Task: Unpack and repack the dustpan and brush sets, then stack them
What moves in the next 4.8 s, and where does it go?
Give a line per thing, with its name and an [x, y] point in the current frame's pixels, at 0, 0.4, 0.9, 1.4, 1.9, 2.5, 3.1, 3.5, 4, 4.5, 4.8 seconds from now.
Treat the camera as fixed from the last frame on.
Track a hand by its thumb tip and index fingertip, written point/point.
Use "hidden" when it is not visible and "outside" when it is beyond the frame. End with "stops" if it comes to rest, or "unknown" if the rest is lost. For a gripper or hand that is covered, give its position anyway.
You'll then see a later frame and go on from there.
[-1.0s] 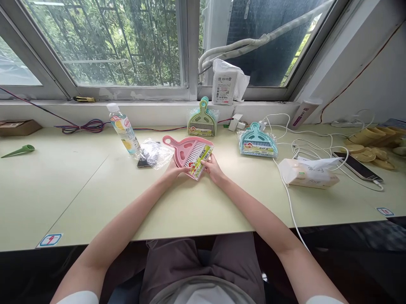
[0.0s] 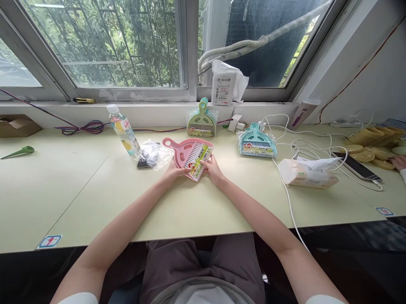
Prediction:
pink dustpan and brush set: [192, 156] [193, 156] [193, 156] [199, 154] [200, 155] [203, 154] [201, 156] [198, 160] [201, 159] [192, 161] [195, 156]
clear plastic bag: [154, 155] [154, 155] [154, 155] [154, 151] [154, 153] [164, 159] [166, 154] [165, 154] [167, 149] [175, 148] [184, 144]
left hand: [192, 169]/[189, 152] [193, 170]/[189, 153] [193, 169]/[188, 152] [174, 163]/[175, 154] [167, 160]/[170, 167] [168, 157]/[170, 165] [177, 161]/[172, 157] [170, 162]/[169, 163] [167, 155]/[167, 154] [174, 156]/[176, 156] [182, 159]/[182, 155]
right hand: [200, 160]/[204, 155] [200, 161]/[204, 156] [200, 161]/[205, 156] [205, 159]/[210, 155] [207, 159]/[212, 155] [209, 159]/[214, 155] [208, 160]/[212, 155] [207, 162]/[208, 155] [208, 161]/[210, 154] [200, 162]/[204, 157] [202, 159]/[207, 155]

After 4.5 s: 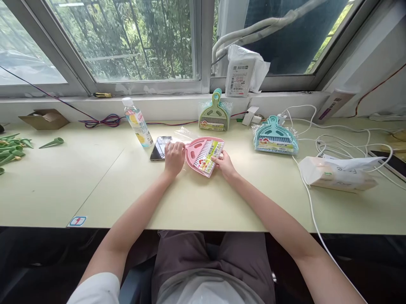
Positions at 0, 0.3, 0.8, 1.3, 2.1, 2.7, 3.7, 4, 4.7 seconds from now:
pink dustpan and brush set: [203, 155] [206, 150] [207, 144] [206, 146] [208, 145] [209, 145] [200, 143] [203, 148] [206, 149]
clear plastic bag: [186, 141] [195, 138] [201, 137] [204, 143] [206, 143] [207, 144] [200, 144] [203, 149] [206, 150]
left hand: [185, 149]/[187, 149] [193, 153]/[193, 149] [180, 142]/[183, 139] [202, 157]/[204, 149] [204, 159]/[206, 149] [205, 162]/[206, 155] [189, 154]/[193, 149] [192, 160]/[201, 159] [196, 153]/[202, 152]
right hand: [211, 157]/[215, 151] [213, 154]/[218, 150] [216, 151]/[220, 147] [214, 152]/[218, 149] [216, 152]/[220, 148] [215, 153]/[221, 149] [222, 149]/[220, 145] [221, 150]/[220, 151] [220, 151]/[223, 143]

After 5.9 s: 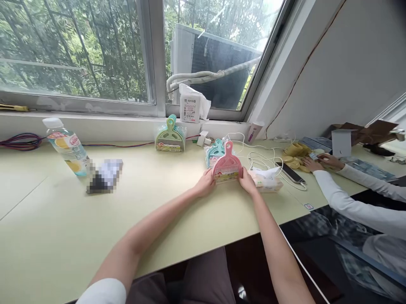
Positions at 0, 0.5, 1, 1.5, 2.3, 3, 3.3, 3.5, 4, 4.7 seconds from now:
pink dustpan and brush set: [227, 165] [226, 160] [225, 157] [225, 152] [223, 155] [223, 150] [223, 152] [223, 153] [225, 155] [224, 157]
clear plastic bag: [227, 166] [226, 162] [225, 158] [225, 154] [223, 156] [223, 152] [223, 154] [222, 154] [225, 157] [224, 159]
green dustpan: [170, 139] [170, 139] [170, 139] [170, 139] [170, 139] [169, 140] [169, 145] [166, 159] [155, 167] [163, 171]
green hand brush: [170, 137] [170, 137] [170, 137] [170, 137] [170, 137] [169, 138] [170, 143] [165, 157] [154, 165] [160, 169]
printed label card: [169, 147] [169, 147] [169, 147] [169, 147] [169, 147] [169, 149] [170, 154] [169, 164] [161, 171] [166, 181]
clear plastic bag: [170, 140] [170, 140] [170, 140] [170, 140] [170, 140] [169, 142] [169, 146] [166, 159] [155, 167] [163, 173]
left hand: [215, 181]/[219, 167] [219, 170]/[212, 156] [223, 174]/[229, 173] [226, 170]/[229, 166] [200, 166]/[204, 152] [161, 150]/[157, 148] [162, 154]/[159, 151] [157, 164]/[157, 162] [148, 176]/[148, 172] [156, 183]/[151, 173]
right hand: [237, 176]/[237, 167] [238, 171]/[238, 159] [236, 168]/[237, 157] unknown

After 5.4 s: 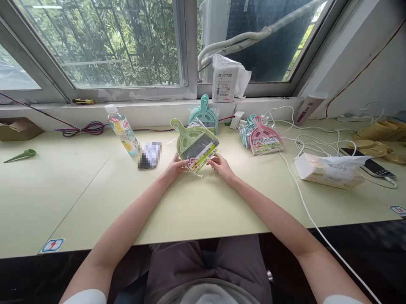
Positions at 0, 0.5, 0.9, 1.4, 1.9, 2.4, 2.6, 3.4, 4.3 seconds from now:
green dustpan: [197, 146] [204, 151] [207, 149] [206, 154] [219, 146] [217, 147] [207, 156] [206, 172] [197, 172]
green hand brush: [195, 144] [202, 150] [205, 147] [204, 153] [217, 144] [216, 145] [205, 154] [205, 169] [241, 158]
printed label card: [203, 156] [213, 159] [219, 155] [221, 157] [233, 150] [231, 153] [221, 158] hidden [228, 156]
clear plastic bag: [198, 149] [206, 148] [209, 145] [199, 150] [161, 135] [161, 158] [153, 158] stops
left hand: [189, 162]/[187, 149] [197, 168]/[199, 165] [187, 156]/[191, 155] [169, 150]/[170, 142] [141, 147]/[147, 148] [165, 149]/[168, 146] [196, 161]/[199, 158] [194, 162]/[199, 164] [183, 160]/[187, 164]
right hand: [208, 160]/[209, 155] [213, 158]/[223, 147] [217, 155]/[217, 152] [218, 155]/[219, 150] [230, 148]/[231, 146] [227, 152]/[228, 152] [219, 155]/[219, 156] [220, 155]/[219, 152] [238, 143]/[237, 151]

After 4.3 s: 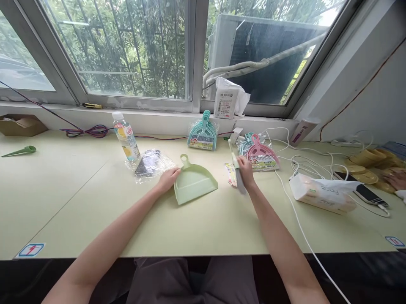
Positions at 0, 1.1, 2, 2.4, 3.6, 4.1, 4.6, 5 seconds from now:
green dustpan: [193, 183] [201, 185] [213, 192] [214, 195] [209, 194] [204, 183] [203, 181] [192, 170]
green hand brush: [238, 173] [231, 175] [213, 191] [214, 194] [207, 191] [203, 181] [201, 179] [190, 167]
printed label card: [231, 174] [231, 174] [231, 174] [231, 174] [231, 174] [220, 164] [218, 168] [218, 175]
left hand: [181, 169]/[184, 174] [186, 174]/[180, 185] [197, 189]/[197, 192] [190, 183]/[194, 183] [192, 184]/[203, 180] [186, 178]/[194, 175] [187, 175]/[193, 174] [189, 173]/[179, 158]
right hand: [236, 158]/[234, 166] [228, 167]/[230, 167] [205, 185]/[208, 184] [205, 186]/[208, 185] [203, 181]/[206, 180] [227, 171]/[226, 167] [227, 172]/[226, 171] [228, 177]/[227, 166]

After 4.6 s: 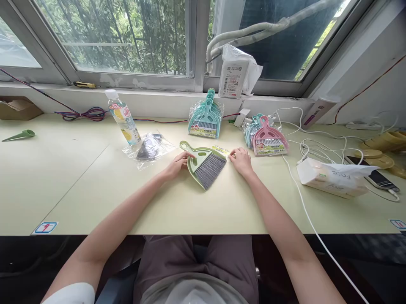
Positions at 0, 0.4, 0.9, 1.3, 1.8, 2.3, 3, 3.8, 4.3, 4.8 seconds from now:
green dustpan: [205, 165] [194, 154] [188, 147] [189, 150] [192, 155] [198, 155] [197, 151] [201, 153] [205, 152] [205, 156]
green hand brush: [204, 163] [192, 151] [187, 144] [188, 148] [192, 152] [196, 151] [196, 149] [199, 150] [203, 149] [202, 152]
printed label card: [222, 152] [222, 158] [210, 162] [210, 170] [220, 160] [205, 161] [200, 158] [203, 159] [208, 157] [207, 159]
left hand: [189, 159]/[195, 158] [190, 157]/[179, 142] [186, 152]/[172, 134] [185, 152]/[178, 139] [187, 154]/[184, 147] [192, 156]/[191, 155] [194, 163]/[187, 150] [196, 164]/[194, 150] [175, 145]/[172, 137] [172, 152]/[170, 157]
right hand: [230, 156]/[229, 155] [231, 161]/[230, 150] [217, 164]/[216, 160] [218, 172]/[212, 164] [221, 158]/[221, 156] [202, 163]/[205, 166] [204, 164]/[211, 172] [206, 160]/[204, 159] [210, 158]/[208, 158] [209, 160]/[207, 159]

